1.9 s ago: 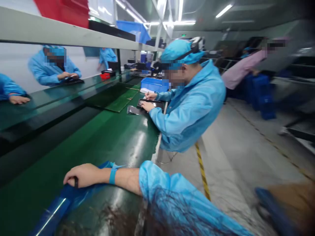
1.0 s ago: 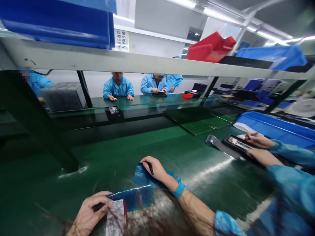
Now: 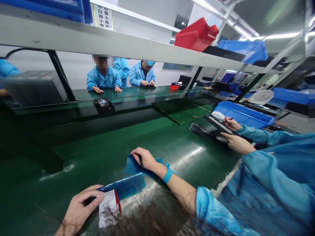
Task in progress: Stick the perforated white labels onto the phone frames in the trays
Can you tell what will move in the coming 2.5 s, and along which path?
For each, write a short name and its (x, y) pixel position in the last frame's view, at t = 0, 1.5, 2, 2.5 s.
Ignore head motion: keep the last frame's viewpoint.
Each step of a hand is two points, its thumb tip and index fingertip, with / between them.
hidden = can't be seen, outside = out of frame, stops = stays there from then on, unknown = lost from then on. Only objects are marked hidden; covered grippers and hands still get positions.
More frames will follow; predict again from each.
black tweezers: (141, 161) (214, 148) (160, 229) (156, 175)
bunch of white and blue label sheets: (112, 198) (103, 185) (105, 198) outside
black tray with phone frame: (219, 125) (193, 151) outside outside
left hand: (104, 193)/(102, 198) (92, 184)/(92, 185) (86, 210)/(86, 213) outside
right hand: (129, 156)/(130, 155) (196, 142)/(193, 144) (146, 223)/(141, 208) (146, 170)/(151, 173)

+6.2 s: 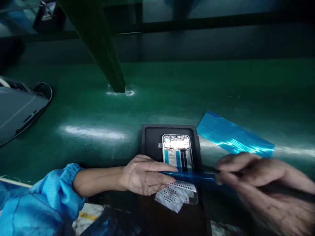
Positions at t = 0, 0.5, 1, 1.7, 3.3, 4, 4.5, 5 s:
black tweezers: (261, 186) (236, 145) (238, 146) (240, 152) (194, 193) (192, 193) (257, 160) (230, 138)
bunch of white and blue label sheets: (180, 186) (179, 185) (179, 185) (179, 185) (179, 176) (178, 177) (180, 180) (179, 180)
left hand: (166, 184)/(171, 181) (168, 182)/(172, 180) (168, 182)/(172, 180) (168, 182)/(172, 180) (167, 172)/(173, 171) (168, 174)/(172, 173) stops
right hand: (216, 168)/(241, 184) (194, 145)/(211, 148) (195, 146)/(212, 149) (197, 145)/(210, 153) (187, 201)/(189, 210) (189, 205)/(176, 201) (212, 151)/(240, 163) (194, 134)/(208, 138)

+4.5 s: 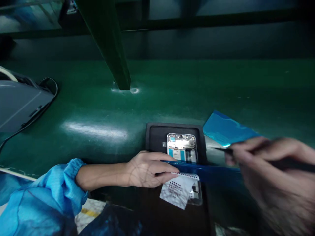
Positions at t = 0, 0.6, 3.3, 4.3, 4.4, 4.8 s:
black tweezers: (271, 161) (240, 138) hidden (206, 170) (205, 170) (204, 172)
bunch of white and blue label sheets: (185, 180) (183, 179) (170, 142) (175, 145) (174, 145) (174, 148)
left hand: (175, 175)/(176, 172) (174, 175)/(174, 172) (163, 140)/(160, 137) (171, 147)/(171, 141) (170, 147)/(172, 139) (170, 151)/(174, 145)
right hand: (220, 151)/(250, 165) (200, 134)/(215, 138) unknown

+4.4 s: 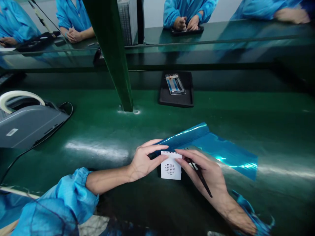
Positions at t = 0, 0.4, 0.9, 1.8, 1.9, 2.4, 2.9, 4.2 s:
black tweezers: (199, 173) (199, 175) (204, 176) (199, 181) (197, 178) (201, 186) (204, 188) (208, 188)
bunch of white and blue label sheets: (173, 155) (173, 157) (176, 158) (177, 162) stops
left hand: (171, 157)/(171, 150) (170, 160)/(173, 156) (169, 161)/(173, 155) (168, 161)/(172, 163) (167, 160)/(171, 163) (168, 163)/(172, 165) (172, 170)/(175, 167) (171, 166)/(172, 168)
right hand: (176, 157)/(172, 153) (178, 157)/(173, 159) (179, 156)/(175, 156) (178, 163)/(174, 159) (176, 164)/(173, 159) (175, 165)/(174, 165) (176, 167)/(175, 167) (183, 166)/(181, 168)

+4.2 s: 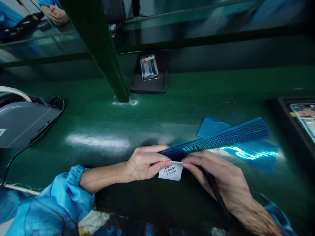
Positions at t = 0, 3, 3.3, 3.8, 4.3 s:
black tweezers: (214, 188) (276, 189) (230, 188) (225, 185) (225, 184)
bunch of white and blue label sheets: (176, 159) (167, 156) (170, 164) stops
left hand: (171, 164)/(172, 165) (160, 157)/(160, 158) (167, 165)/(165, 167) stops
right hand: (185, 162)/(182, 165) (214, 177)/(236, 188) (194, 178)/(208, 188) (188, 174)/(201, 184) (188, 176)/(201, 186)

